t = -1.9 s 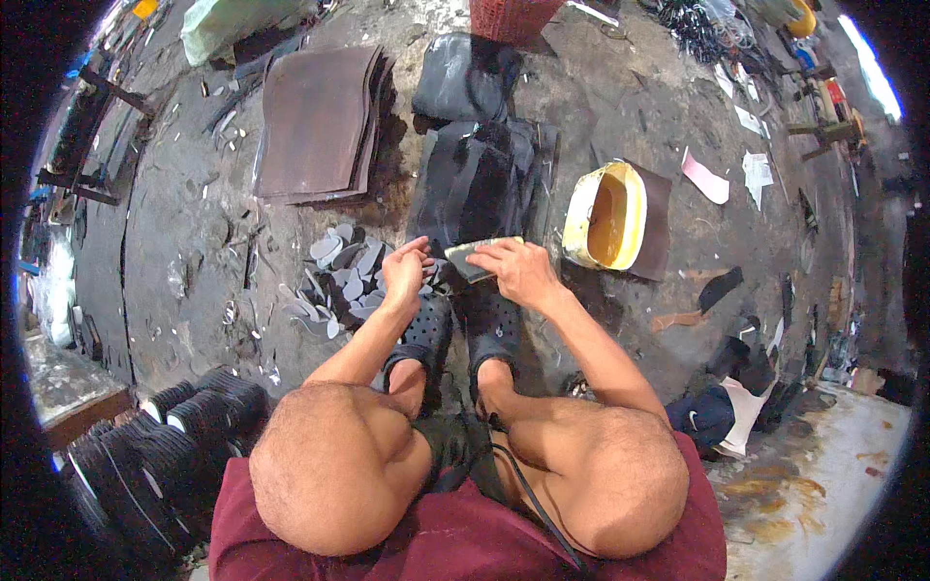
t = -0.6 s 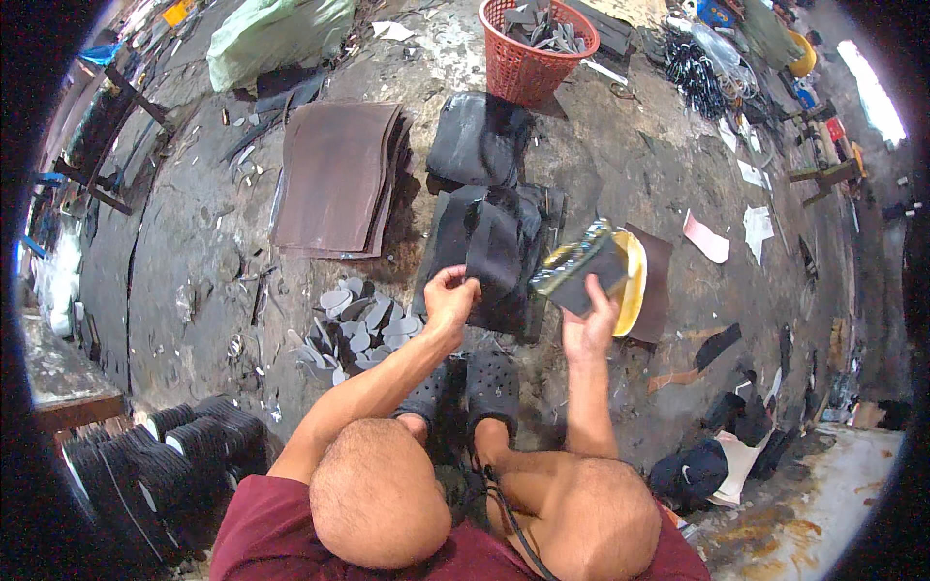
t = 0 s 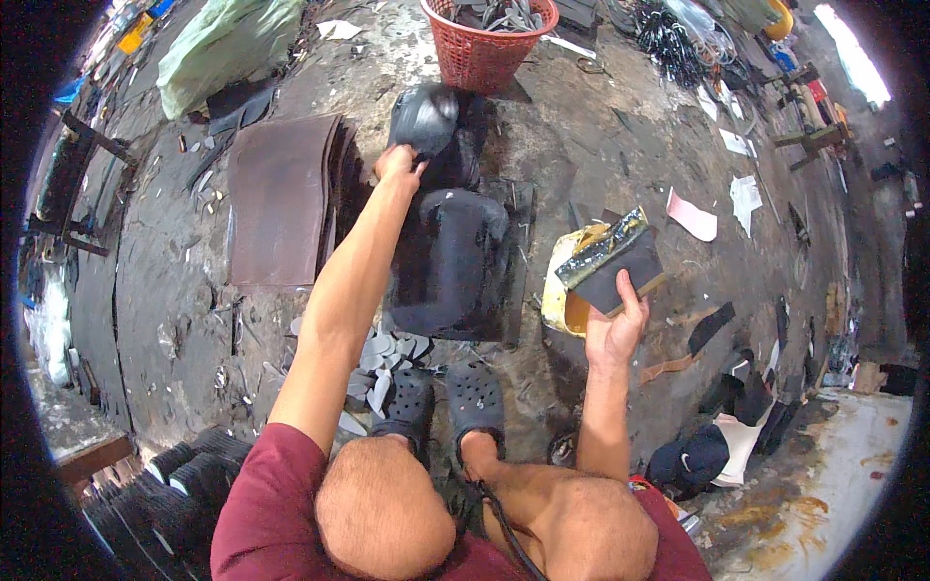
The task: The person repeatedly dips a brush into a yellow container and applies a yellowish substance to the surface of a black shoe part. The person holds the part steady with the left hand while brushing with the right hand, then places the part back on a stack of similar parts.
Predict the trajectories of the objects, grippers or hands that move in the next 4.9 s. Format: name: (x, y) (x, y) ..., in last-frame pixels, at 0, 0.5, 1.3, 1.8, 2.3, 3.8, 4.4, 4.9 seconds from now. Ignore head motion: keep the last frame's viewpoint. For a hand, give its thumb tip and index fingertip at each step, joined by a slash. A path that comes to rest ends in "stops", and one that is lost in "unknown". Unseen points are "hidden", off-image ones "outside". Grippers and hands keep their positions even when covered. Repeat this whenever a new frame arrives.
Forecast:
flat glue spreader brush: (612, 266) (612, 279) (651, 304) (470, 220) (436, 187) (420, 343) (466, 215) (439, 205)
left hand: (417, 151)/(401, 140) (442, 307)/(439, 277) (423, 334)/(440, 307) (432, 341)/(441, 319) (430, 350)/(441, 326) (482, 423)/(502, 406) (471, 327)/(482, 297) (463, 332)/(477, 294)
right hand: (627, 273)/(637, 255) (615, 281)/(628, 267) (673, 310)/(673, 290) (478, 214)/(492, 195) (445, 186)/(444, 173) (445, 350)/(419, 337) (492, 224)/(467, 208) (466, 198)/(446, 197)

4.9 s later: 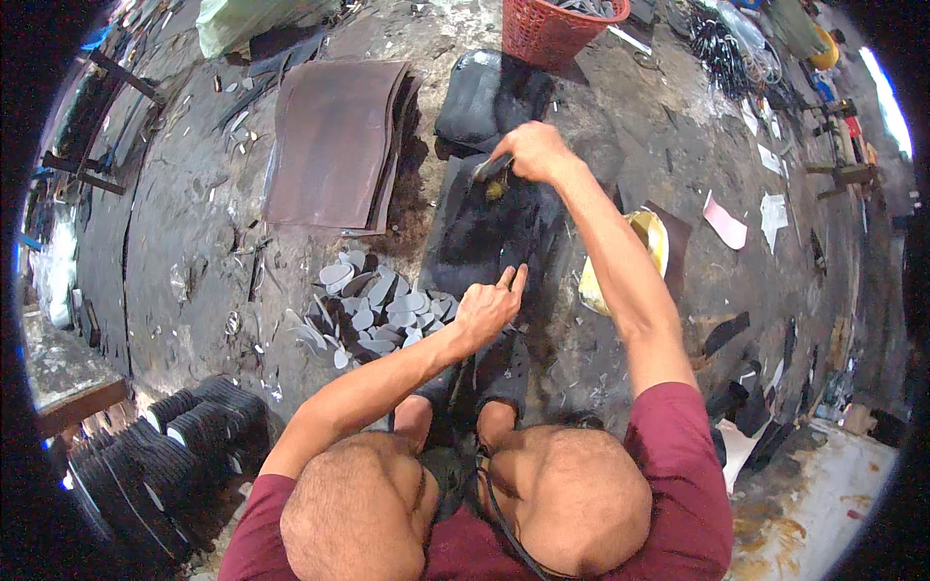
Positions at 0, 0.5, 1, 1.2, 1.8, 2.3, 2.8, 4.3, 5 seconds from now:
flat glue spreader brush: (491, 168) (550, 220) (529, 206) (529, 241) (513, 282) (525, 202) (482, 208) (633, 230) (622, 208)
black shoe material sheet: (484, 228) (484, 228) (484, 228) (484, 228) (484, 228) (484, 228) (484, 228) (530, 123) (505, 97)
left hand: (500, 299)/(519, 263) (501, 299)/(522, 258) (487, 293)/(503, 259) (492, 297)/(501, 267) (454, 278)/(457, 257) (438, 272)/(437, 247) (428, 281)/(430, 255) (510, 123)/(477, 97) (475, 128)/(452, 100)
right hand: (519, 166)/(498, 161) (568, 231)/(557, 213) (542, 221)/(541, 199) (543, 250)/(543, 230) (533, 299)/(518, 280) (537, 225)/(531, 202) (504, 221)/(484, 205) (636, 246)/(641, 239) (624, 217)/(633, 211)

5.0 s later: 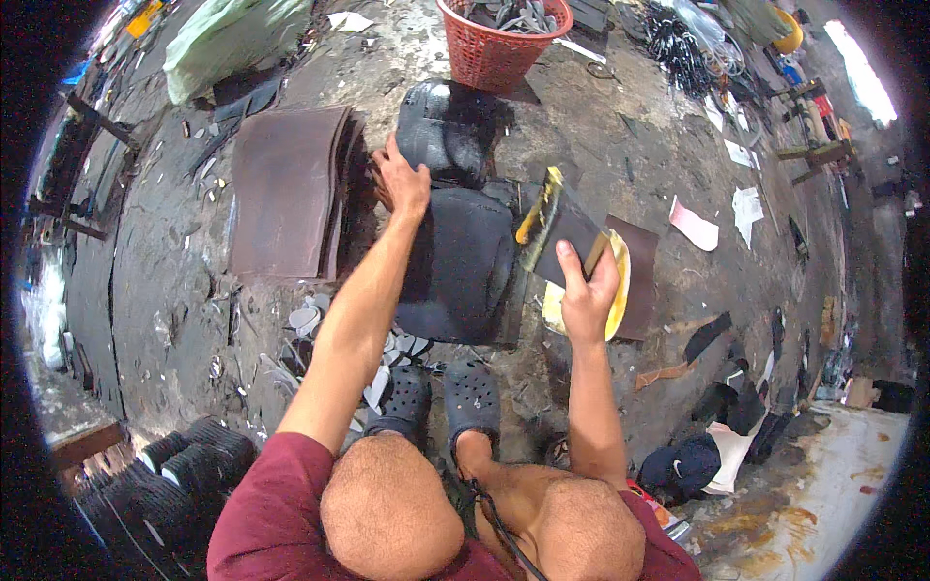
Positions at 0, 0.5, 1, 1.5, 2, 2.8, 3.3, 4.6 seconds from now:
flat glue spreader brush: (562, 232) (481, 225) (438, 181) (451, 184) (363, 339) (387, 313) (453, 236) (476, 266)
left hand: (420, 164)/(395, 139) (441, 343)/(454, 315) (440, 351)/(456, 321) (439, 338)/(456, 308) (459, 345)/(464, 319) (476, 395)/(498, 377) (450, 344)/(463, 319) (440, 341)/(455, 304)
right hand: (564, 241)/(576, 233) (482, 217)/(497, 205) (441, 196)/(441, 181) (456, 200)/(444, 183) (400, 314)/(379, 309) (420, 326)/(416, 307) (485, 227)/(459, 221) (487, 276)/(481, 257)

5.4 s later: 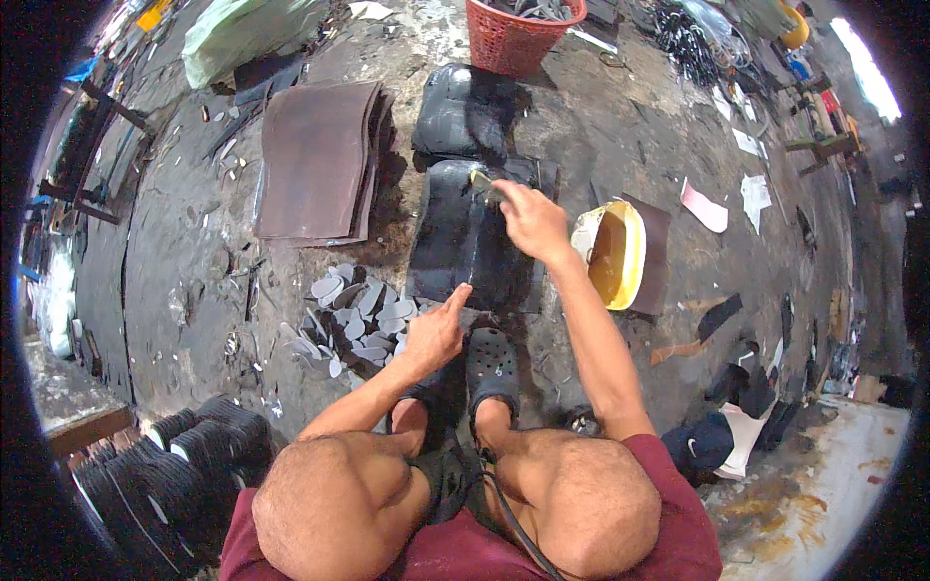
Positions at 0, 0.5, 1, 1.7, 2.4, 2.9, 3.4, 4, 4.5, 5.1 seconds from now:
flat glue spreader brush: (488, 189) (465, 195) (461, 297) (458, 314) (606, 224) (620, 233) (536, 183) (489, 192) (406, 257) (408, 273)
black shoe material sheet: (471, 232) (471, 232) (471, 232) (471, 232) (488, 101) (458, 117) stops
left hand: (452, 333)/(465, 288) (457, 328)/(461, 290) (412, 297)/(410, 274) (401, 291)/(407, 272) (462, 110)/(434, 94) (437, 148)/(409, 140) (446, 310)/(463, 277) (453, 321)/(469, 291) (456, 320)/(469, 293) (466, 319)/(475, 289)
right hand: (502, 217)/(501, 194) (489, 204)/(471, 191) (477, 311)/(455, 296) (480, 324)/(461, 304) (609, 236)/(622, 219) (626, 245)/(640, 229) (539, 186)/(548, 172) (486, 194)/(499, 180) (433, 257)/(409, 252) (430, 273)/(410, 267)

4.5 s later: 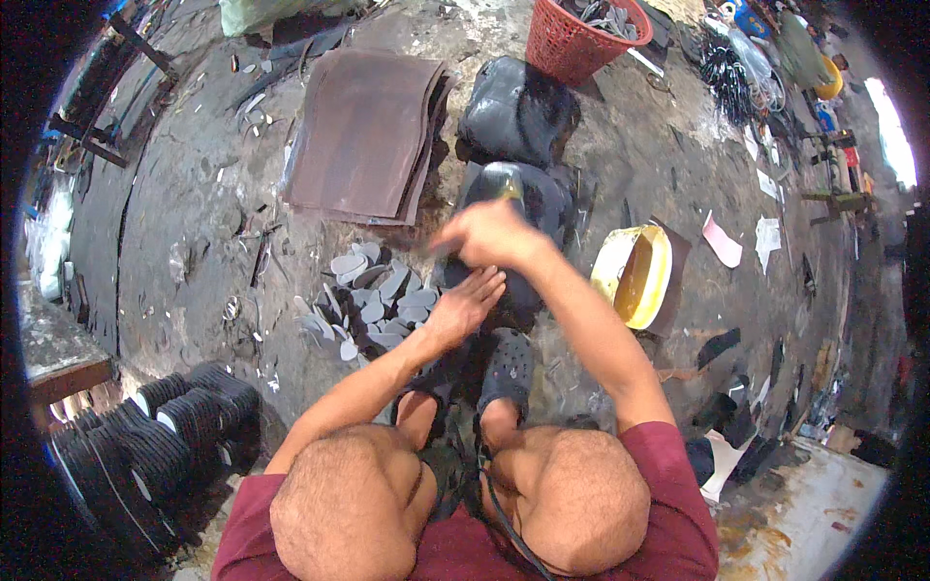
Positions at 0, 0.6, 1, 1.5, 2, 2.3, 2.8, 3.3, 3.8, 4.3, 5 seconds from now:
flat glue spreader brush: (445, 244) (443, 260) (447, 282) (587, 179) (511, 187) (568, 210) (556, 237) (524, 291) (530, 194) (500, 228) (492, 309)
left hand: (480, 314)/(498, 290) (489, 314)/(504, 287) (501, 360)/(528, 344) (503, 317)/(528, 292) (491, 315)/(512, 294) (491, 312)/(514, 291) (484, 297)/(511, 277) (457, 290)/(479, 268) (477, 329)/(510, 291) (437, 286)/(437, 257) (438, 279)/(444, 257)
right hand: (473, 249)/(448, 239) (466, 264)/(446, 254) (473, 291)/(462, 279) (579, 204)/(580, 175) (539, 189)/(517, 181) (582, 226)/(567, 209) (565, 238)/(570, 217) (542, 308)/(530, 287) (542, 217)/(530, 195) (527, 242)/(506, 225) (504, 327)/(486, 308)

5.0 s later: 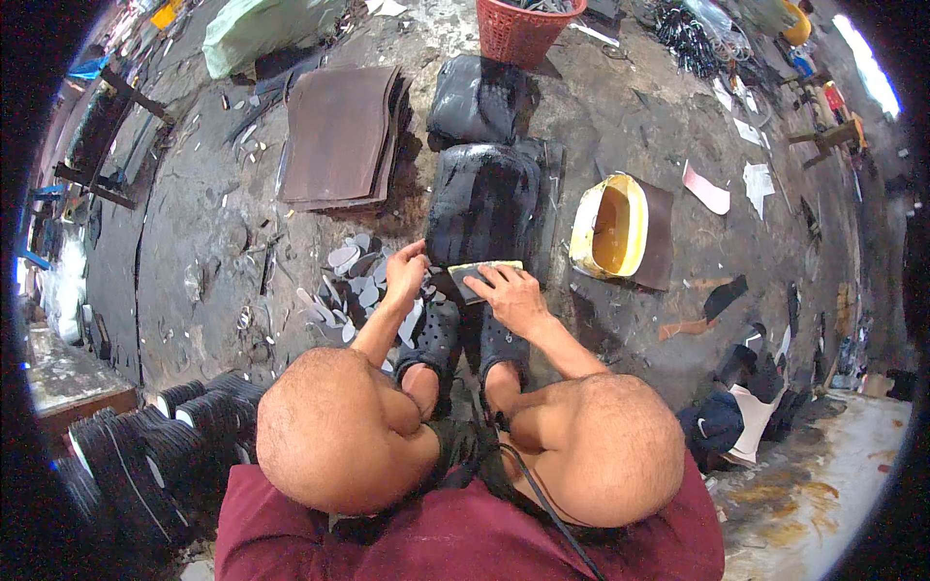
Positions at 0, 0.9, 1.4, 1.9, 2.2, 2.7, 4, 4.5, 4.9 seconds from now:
flat glue spreader brush: (477, 279) (625, 201) (649, 220) (664, 230) (652, 284) (548, 143) (474, 173) (455, 194) (429, 275)
black shoe material sheet: (484, 205) (486, 95) (475, 98) stops
left hand: (424, 261)/(429, 242) (461, 111)/(435, 104) (477, 167)/(471, 144) (452, 283)/(456, 230) (444, 275)/(416, 213) (459, 283)/(474, 256) (484, 282)/(495, 252) (488, 287)/(505, 259) (516, 338)/(530, 319)
right hand: (492, 296)/(470, 279) (624, 213)/(629, 206) (646, 226)/(660, 223) (657, 235)/(666, 223) (663, 292)/(664, 267) (560, 140)/(570, 116) (489, 176)/(475, 164) (477, 201)/(463, 192) (453, 277)/(434, 262)

